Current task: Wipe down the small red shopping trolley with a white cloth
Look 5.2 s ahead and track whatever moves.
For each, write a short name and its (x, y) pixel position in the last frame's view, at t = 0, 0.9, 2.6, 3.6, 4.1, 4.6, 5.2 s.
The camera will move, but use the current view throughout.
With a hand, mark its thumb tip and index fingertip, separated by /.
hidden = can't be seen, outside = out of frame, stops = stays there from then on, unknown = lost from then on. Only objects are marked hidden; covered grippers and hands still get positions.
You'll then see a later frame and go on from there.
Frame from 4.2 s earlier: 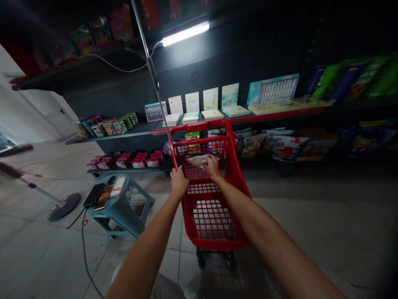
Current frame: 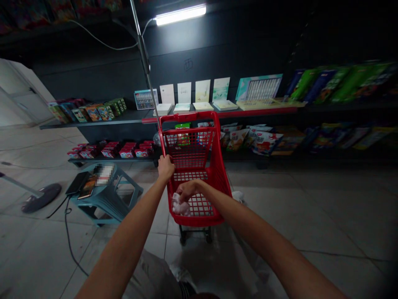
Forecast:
small red shopping trolley: (193, 173) (193, 171) (190, 164) (187, 167) (177, 174) (175, 175) (177, 172)
white cloth: (180, 205) (176, 173) (210, 196) (202, 178) (200, 149) (183, 182) (198, 158)
left hand: (169, 164)/(172, 160) (170, 163)/(172, 159) (170, 159)/(171, 155) (165, 160)/(170, 156) (155, 161)/(161, 158) (153, 162)/(158, 159) (156, 158)/(161, 155)
right hand: (173, 194)/(176, 194) (170, 178)/(171, 168) (215, 197)/(209, 196) (205, 174)/(206, 174) (195, 148)/(197, 144) (183, 187)/(183, 184) (200, 154)/(200, 154)

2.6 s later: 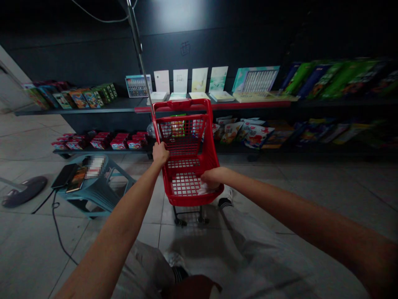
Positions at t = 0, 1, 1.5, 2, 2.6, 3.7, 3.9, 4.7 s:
small red shopping trolley: (185, 156) (183, 159) (172, 166) (170, 167) (173, 164) (175, 156) (178, 158) (197, 153)
white cloth: (205, 188) (198, 171) (196, 141) (179, 174) (194, 150) (192, 145) (194, 145) (216, 140)
left hand: (165, 151)/(167, 147) (159, 151)/(165, 147) (149, 153)/(156, 150) (147, 154)/(152, 151) (151, 150)/(156, 147) (182, 171)/(173, 173) (181, 171)/(174, 172) (191, 166)/(185, 167)
right hand: (210, 189)/(204, 188) (201, 167)/(202, 167) (192, 139)/(193, 136) (178, 179)/(178, 177) (197, 146)/(196, 146) (196, 142)/(197, 143) (194, 147)/(197, 143) (220, 149)/(218, 144)

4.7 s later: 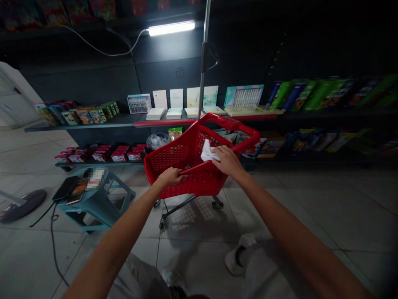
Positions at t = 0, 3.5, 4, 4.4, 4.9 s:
small red shopping trolley: (192, 164) (204, 161) stops
white cloth: (208, 152) (213, 181) (215, 181) stops
left hand: (187, 176)/(182, 178) (200, 165)/(190, 175) (200, 166)/(192, 175) (194, 164)/(186, 172) (197, 165)/(188, 173)
right hand: (212, 159)/(210, 155) (205, 177)/(210, 178) unknown

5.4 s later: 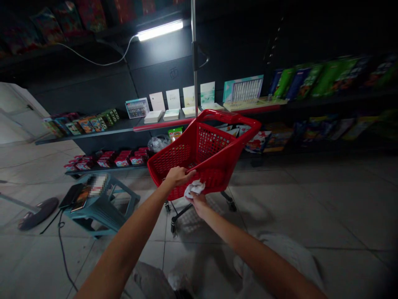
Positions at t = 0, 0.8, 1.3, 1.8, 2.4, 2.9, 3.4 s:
white cloth: (194, 189) (202, 180) (211, 173) (220, 164) (217, 164) (209, 169) (201, 174)
left hand: (195, 170)/(186, 178) (190, 168)/(188, 166) unknown
right hand: (189, 191)/(192, 189) (201, 181)/(205, 179) unknown

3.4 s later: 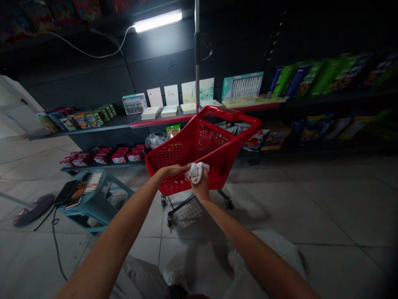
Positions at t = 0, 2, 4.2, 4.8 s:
white cloth: (197, 172) (175, 185) hidden (201, 167)
left hand: (192, 164)/(184, 177) (191, 164)/(185, 177) (189, 165)/(178, 177) (187, 166)/(176, 176)
right hand: (190, 178)/(193, 166) (178, 189)/(177, 184) unknown

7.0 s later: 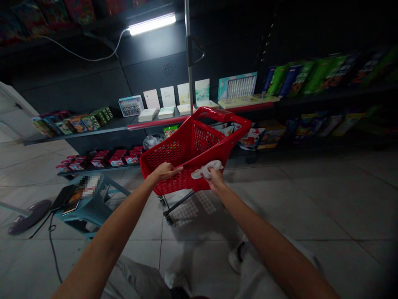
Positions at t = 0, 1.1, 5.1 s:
small red shopping trolley: (188, 159) (187, 162) (177, 155)
white cloth: hidden (221, 143) (169, 168)
left hand: (182, 168)/(170, 177) (170, 173)/(157, 178) (155, 153)/(151, 153)

